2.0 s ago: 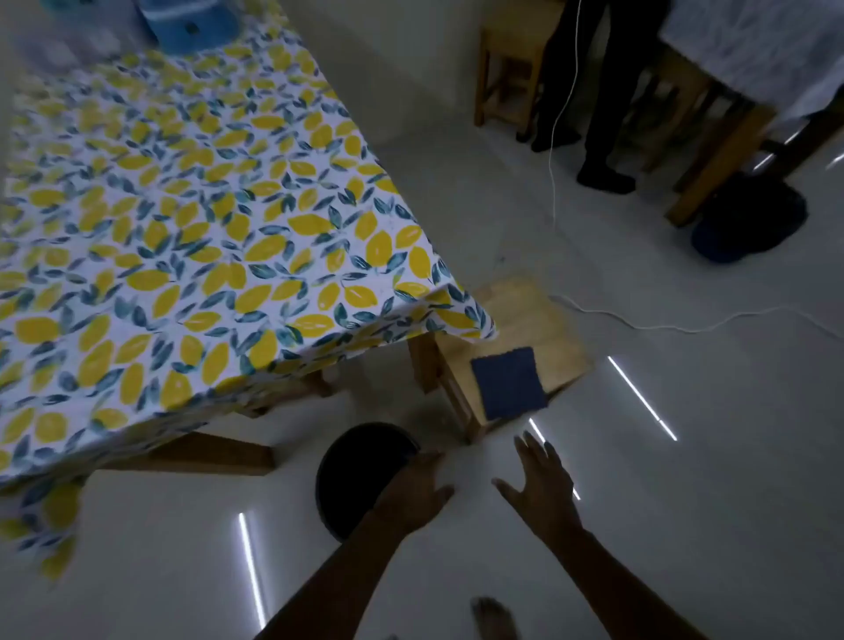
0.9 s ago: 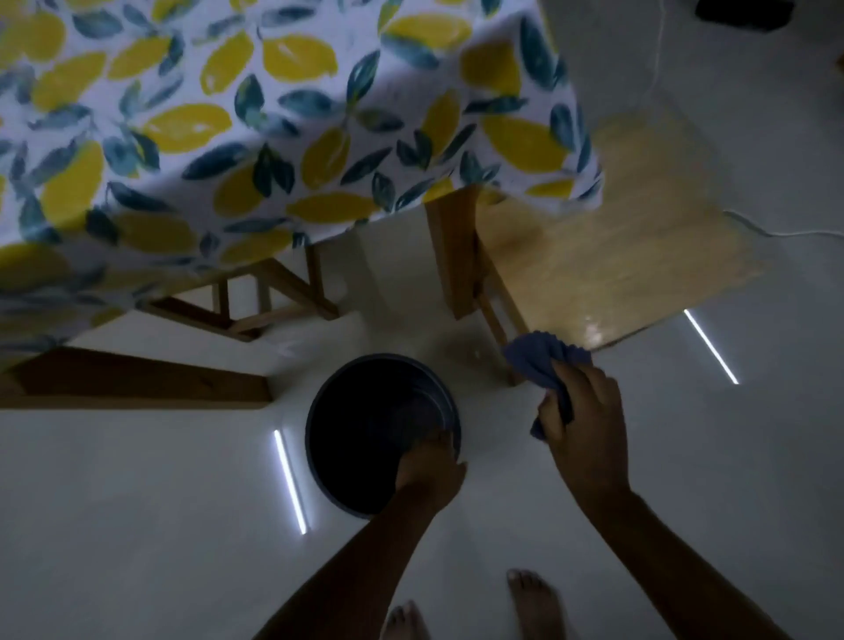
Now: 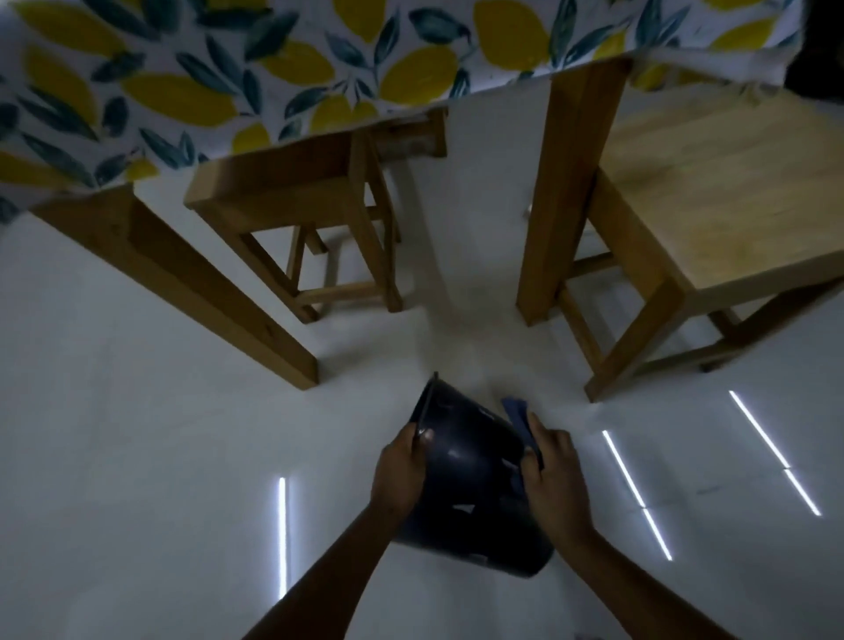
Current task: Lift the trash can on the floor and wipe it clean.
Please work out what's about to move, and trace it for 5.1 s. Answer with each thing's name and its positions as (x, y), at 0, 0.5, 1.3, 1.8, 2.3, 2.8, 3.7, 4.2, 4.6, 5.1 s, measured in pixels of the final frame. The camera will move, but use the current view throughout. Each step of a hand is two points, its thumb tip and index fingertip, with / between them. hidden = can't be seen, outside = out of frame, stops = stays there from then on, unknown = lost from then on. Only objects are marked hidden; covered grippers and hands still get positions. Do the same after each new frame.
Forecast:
dark blue rag: (521, 425) (521, 459) (496, 456) (536, 467) (534, 465) (510, 449) (503, 439) (516, 455) (511, 450) (501, 453)
black plastic trash can: (471, 482) (469, 493) (472, 499) (470, 493) (480, 462) (474, 466) (468, 464) stops
left hand: (428, 429)/(432, 437) (431, 453)/(422, 453) (424, 458)/(419, 456) (429, 436)/(425, 445) (438, 422)/(435, 420) (435, 420)/(435, 423) (426, 416)/(419, 426) (426, 410)/(421, 424) (419, 406)/(421, 419) (416, 405)/(419, 419)
right hand: (524, 451)/(529, 409) (502, 451)/(513, 432) (480, 419)/(481, 411) (482, 436)/(479, 423) (478, 473)/(474, 435) (460, 441)/(459, 412) (484, 412)/(483, 392) (467, 450)/(469, 418) (463, 454)/(461, 419) (451, 455)/(444, 421)

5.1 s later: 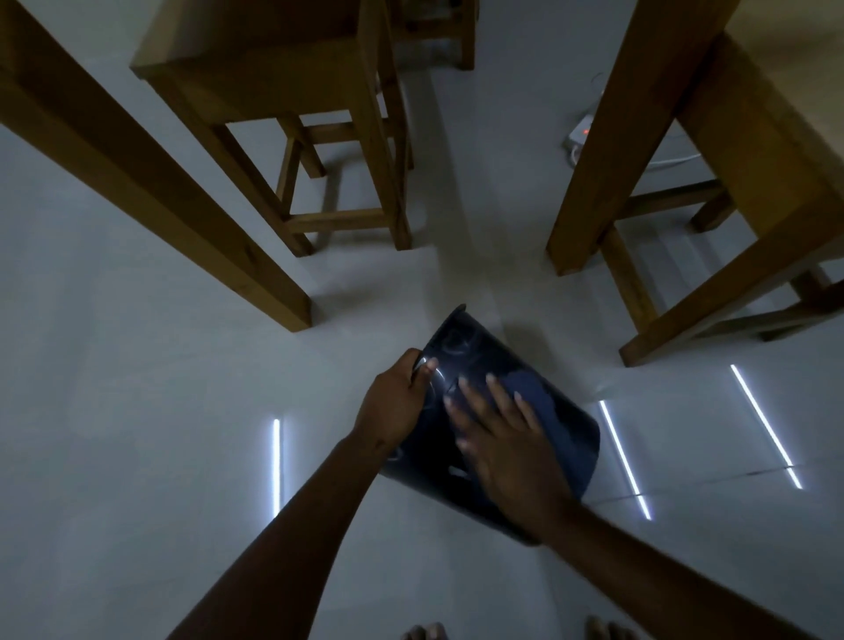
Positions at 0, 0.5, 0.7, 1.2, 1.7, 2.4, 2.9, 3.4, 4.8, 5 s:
dark blue rag: (543, 422) (548, 387) (550, 437) (514, 412) (552, 407) (553, 404) (585, 432) (565, 432) (546, 418) (569, 418)
black plastic trash can: (485, 429) (492, 408) (473, 443) (477, 451) (497, 421) (510, 418) (509, 428) (497, 433) (503, 428) (509, 417)
left hand: (430, 354)/(432, 372) (426, 391)/(424, 387) (438, 355)/(432, 351) (437, 364)/(433, 357) (438, 371)/(438, 371) (454, 371)/(450, 364) (463, 361)/(457, 349) (457, 349)/(447, 354) (464, 357)/(460, 344) (457, 363)/(455, 359)
right hand: (470, 418)/(463, 376) (507, 357)/(513, 324) (490, 434)/(487, 388) (494, 376)/(493, 345) (526, 362)/(531, 337) (526, 368)/(529, 337) (526, 408)/(529, 371) (493, 436)/(488, 391) (495, 414)/(492, 368) (525, 396)/(530, 357)

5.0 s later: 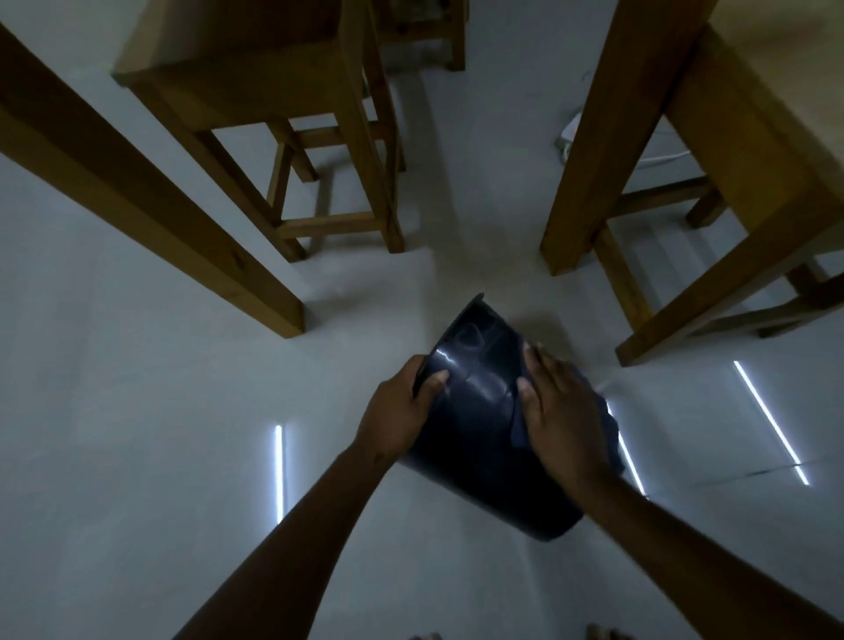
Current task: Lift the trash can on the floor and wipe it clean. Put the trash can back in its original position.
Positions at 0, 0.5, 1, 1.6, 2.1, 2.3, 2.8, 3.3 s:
dark blue rag: (561, 422) (547, 427) (531, 406) (541, 403) (554, 400) (583, 391) (638, 413) outside
black plastic trash can: (498, 422) (502, 435) (506, 424) (500, 432) (477, 413) (447, 363) (461, 381) (480, 360)
left hand: (446, 368)/(444, 364) (461, 350)/(462, 347) (454, 356)/(458, 366) (445, 367)/(446, 375) (464, 361)/(455, 372) (488, 416)/(478, 403) (514, 508)/(501, 445) (756, 274)/(735, 210)
right hand: (515, 401)/(521, 361) (471, 475)/(455, 426) (482, 423)/(467, 379) (511, 379)/(530, 338) (562, 383)/(558, 339) (604, 367)/(608, 318) (670, 386)/(675, 335) outside

